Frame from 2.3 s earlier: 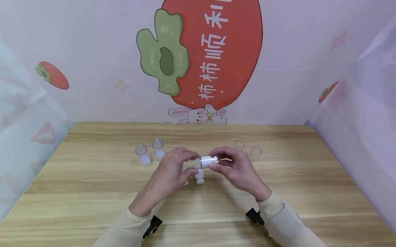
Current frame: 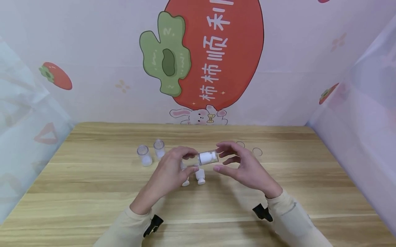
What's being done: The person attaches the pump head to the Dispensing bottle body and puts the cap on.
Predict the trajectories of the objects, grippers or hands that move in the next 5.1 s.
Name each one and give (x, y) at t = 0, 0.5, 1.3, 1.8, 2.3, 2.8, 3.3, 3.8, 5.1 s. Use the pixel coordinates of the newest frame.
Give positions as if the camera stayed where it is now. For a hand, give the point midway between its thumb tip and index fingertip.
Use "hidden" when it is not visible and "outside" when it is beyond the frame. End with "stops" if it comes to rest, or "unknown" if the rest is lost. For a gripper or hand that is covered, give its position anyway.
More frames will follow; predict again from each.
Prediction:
capped clear pump bottle: (200, 160) (196, 146) (200, 139) (199, 137) (199, 138) (203, 138) stops
left hand: (195, 163) (193, 150) (198, 141) (196, 137) (198, 138) (200, 138) (202, 138) (200, 137) (156, 132)
right hand: (212, 158) (218, 164) (212, 183) (213, 186) stops

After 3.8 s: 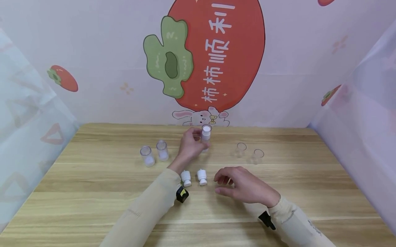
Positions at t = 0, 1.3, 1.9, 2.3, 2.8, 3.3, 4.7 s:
clear bottle body: (147, 156) (147, 156) (147, 156) (147, 156) (147, 155) (146, 153) (161, 146)
left hand: (202, 138) (159, 133) (143, 144) (144, 150) (146, 154) (145, 151) (163, 147)
right hand: (212, 188) (206, 176) (207, 176) (206, 175) (203, 175) stops

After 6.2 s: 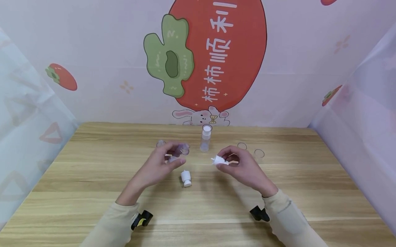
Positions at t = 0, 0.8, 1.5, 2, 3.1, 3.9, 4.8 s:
clear bottle body: (177, 153) (183, 160) (186, 164) (189, 166) (194, 172) stops
white pump head: (220, 161) (220, 162) (219, 162) (217, 162) (212, 168) stops
left hand: (182, 154) (185, 161) (186, 165) (189, 167) (195, 174) stops
right hand: (215, 163) (213, 163) (213, 164) (211, 165) (205, 172) (203, 172) (206, 168)

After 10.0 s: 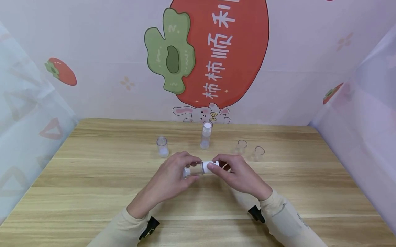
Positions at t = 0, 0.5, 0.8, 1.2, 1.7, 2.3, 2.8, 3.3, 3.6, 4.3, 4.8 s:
right hand: (205, 169) (206, 167) (206, 168) (205, 168) (208, 171) (208, 170) (213, 171) (231, 160) (240, 155) (251, 150) (253, 151)

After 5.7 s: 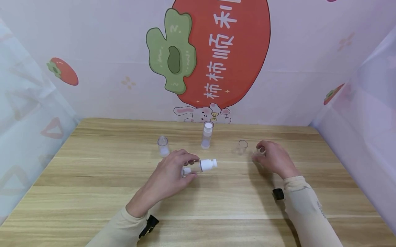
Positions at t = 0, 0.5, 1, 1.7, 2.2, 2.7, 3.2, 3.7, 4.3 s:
clear plastic cap: (260, 154) (263, 152) (263, 148) (254, 150) (245, 154) (236, 158) (232, 159) (227, 161) (222, 163)
right hand: (253, 153) (257, 151) (258, 150) (249, 153) (241, 157) (232, 161) (228, 162) (223, 163) (218, 165)

